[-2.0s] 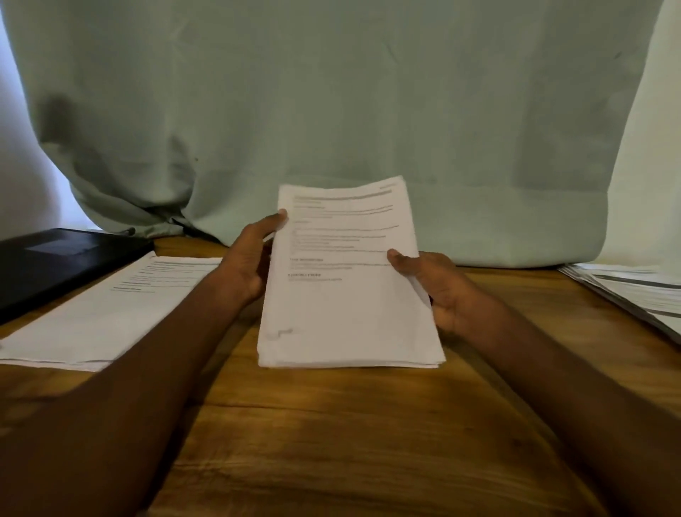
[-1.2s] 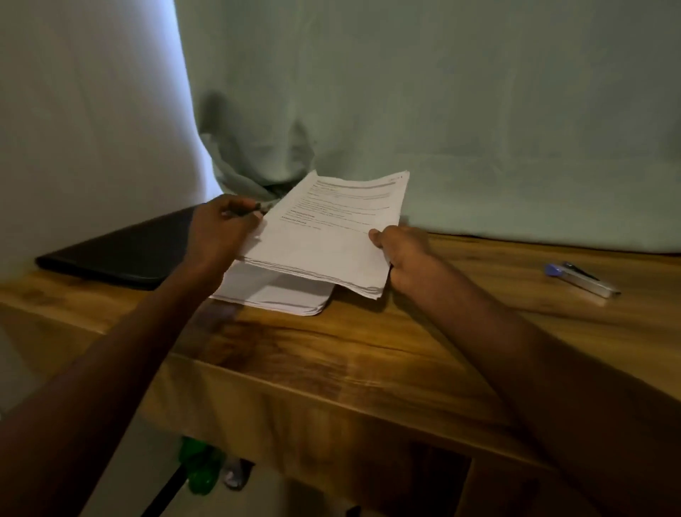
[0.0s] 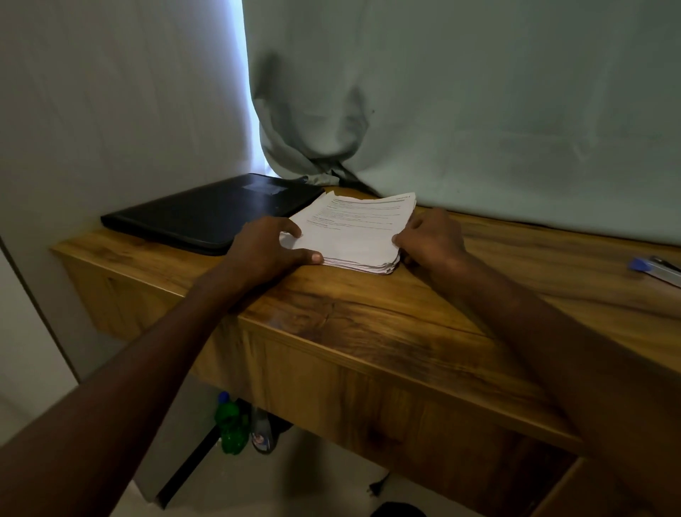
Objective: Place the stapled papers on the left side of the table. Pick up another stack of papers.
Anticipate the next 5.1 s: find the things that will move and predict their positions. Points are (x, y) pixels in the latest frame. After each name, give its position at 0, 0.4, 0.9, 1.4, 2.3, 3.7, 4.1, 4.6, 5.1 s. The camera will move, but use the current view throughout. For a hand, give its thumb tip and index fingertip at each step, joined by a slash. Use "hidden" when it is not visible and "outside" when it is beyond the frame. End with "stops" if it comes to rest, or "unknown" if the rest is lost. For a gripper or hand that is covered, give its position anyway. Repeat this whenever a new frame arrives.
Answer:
stapled white papers with plain text: (351, 227) (351, 226) (311, 220) (311, 220) (311, 220) hidden hidden hidden hidden
left hand: (320, 257)/(301, 234) (317, 251)/(303, 224) (404, 208)/(398, 209) outside outside outside outside outside outside
right hand: (396, 239)/(402, 230) (390, 237)/(397, 242) (472, 189)/(468, 197) outside outside outside outside outside outside

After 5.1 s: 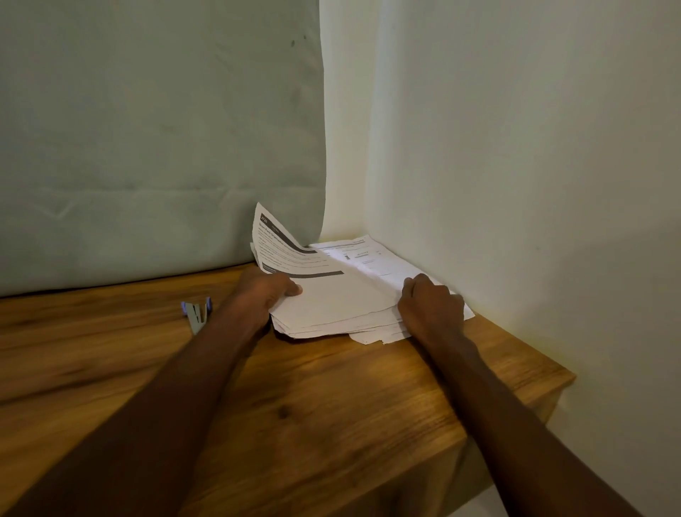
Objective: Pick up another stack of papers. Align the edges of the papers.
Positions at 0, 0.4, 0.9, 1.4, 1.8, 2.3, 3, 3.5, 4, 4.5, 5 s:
paper stack with black header bars: (328, 288) (330, 291) (324, 292) (302, 289) (299, 283) (299, 270) (318, 266) (292, 299) (289, 296) (291, 285) (203, 210)
left hand: (304, 292)/(286, 279) (304, 292)/(294, 277) (294, 293)/(279, 281) (272, 291)/(263, 280) (270, 287)/(263, 274) (271, 282)/(265, 265) (289, 276)/(288, 259) (256, 290)/(243, 278) (247, 285)/(241, 273) (250, 275)/(245, 261) (148, 225)/(132, 202)
right hand: (414, 280)/(414, 294) (401, 278)/(397, 282) (413, 286)/(416, 293) (402, 296)/(437, 291) (442, 287)/(448, 269) (456, 275)/(459, 265) (419, 275)/(414, 264) (404, 287)/(399, 278) (378, 290)/(416, 283) (387, 286)/(414, 286) (334, 226)/(321, 236)

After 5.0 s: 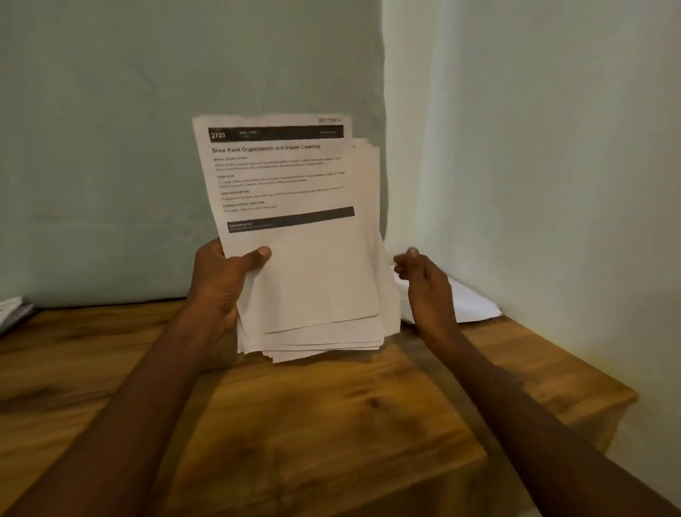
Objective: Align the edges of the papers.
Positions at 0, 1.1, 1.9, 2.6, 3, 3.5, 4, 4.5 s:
paper stack with black header bars: (298, 237) (143, 250) (154, 247) (156, 243) (160, 245) (154, 242) (135, 254) (141, 248)
left hand: (270, 250)/(260, 232) (93, 263)/(90, 247) (125, 306)/(119, 282) (123, 315)/(106, 297) (105, 358)/(102, 336) (87, 299)/(99, 290) (94, 271)/(83, 253) (116, 275)/(107, 258)
right hand: (410, 252)/(395, 259) (184, 257)/(196, 241) (183, 287)/(203, 269) (182, 320)/(206, 307) (192, 321)/(203, 310) (190, 318)/(209, 308) (161, 324)/(175, 305) (169, 283)/(185, 265)

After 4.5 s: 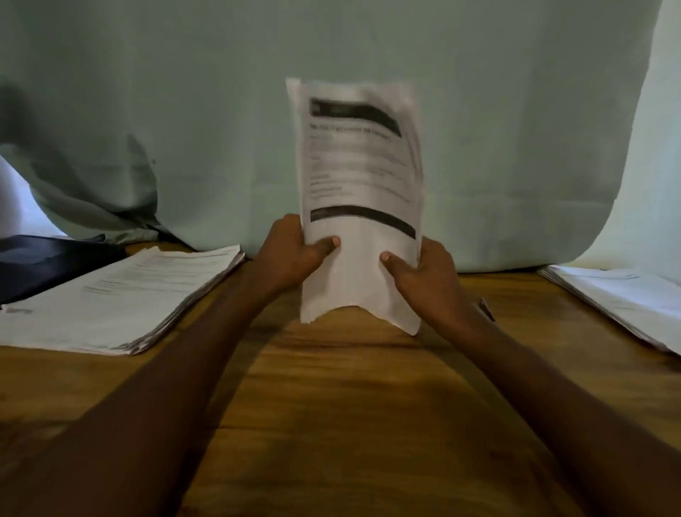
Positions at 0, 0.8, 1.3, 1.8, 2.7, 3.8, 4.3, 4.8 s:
paper stack with black header bars: (360, 208) (367, 209) (369, 211) (373, 213) (356, 189) (395, 212) (340, 221) (345, 230)
left hand: (338, 231)/(325, 215) (339, 245)/(328, 227) (338, 249)/(331, 235) (341, 248)/(329, 234) (335, 226)/(324, 208) (347, 228)/(340, 224) (286, 225)/(273, 205) (292, 213)/(267, 208)
right hand: (385, 245)/(394, 230) (390, 256)/(400, 248) (391, 258)/(400, 255) (393, 262)/(405, 261) (393, 239)/(398, 220) (388, 252)/(389, 247) (436, 224)/(430, 220) (405, 251)/(406, 232)

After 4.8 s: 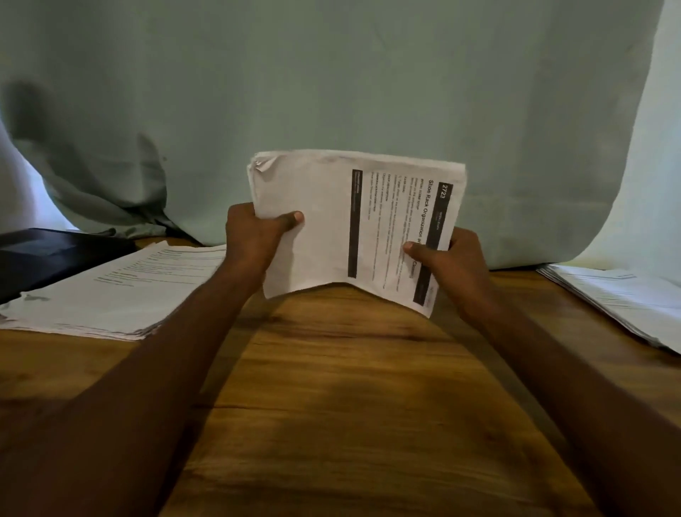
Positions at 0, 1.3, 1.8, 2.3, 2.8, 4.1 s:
paper stack with black header bars: (351, 226) (365, 234) (363, 231) (366, 231) (361, 233) (385, 247)
left hand: (300, 209)/(276, 204) (328, 252)/(305, 234) (325, 254)/(308, 237) (333, 258)/(313, 241) (328, 262)/(307, 241) (300, 241)/(310, 240)
right hand: (409, 246)/(410, 228) (405, 258)/(414, 247) (399, 264)/(408, 247) (405, 266)/(413, 251) (404, 281)/(411, 262) (418, 249)/(422, 234)

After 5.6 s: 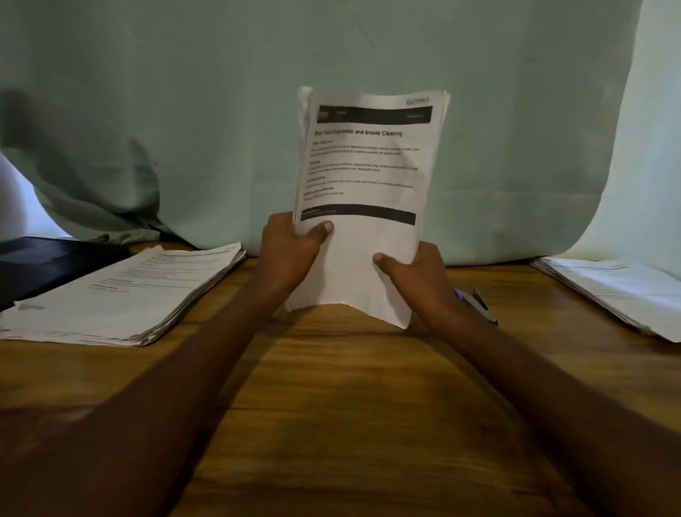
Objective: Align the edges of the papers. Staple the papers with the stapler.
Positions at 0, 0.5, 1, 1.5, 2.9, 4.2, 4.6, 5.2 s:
paper stack with black header bars: (361, 209) (359, 206) (354, 266) (371, 315) (368, 381) (379, 385) (383, 389) (387, 386)
small blue and silver stapler: (478, 306) (478, 306) (490, 317) (484, 223) (410, 268) (430, 277) (405, 276) (393, 287)
left hand: (328, 214)/(315, 204) (326, 220)/(317, 208) (336, 271)/(326, 263) (350, 308)/(361, 286) (358, 274)/(355, 282) (366, 285)/(368, 286) (371, 285)/(376, 285) (371, 284)/(375, 281)
right hand: (378, 248)/(389, 232) (376, 252)/(388, 239) (444, 302)/(467, 295) (449, 216)/(463, 222) (386, 277)/(391, 265) (405, 236)/(405, 247) (390, 295)/(383, 257) (382, 304)/(377, 272)

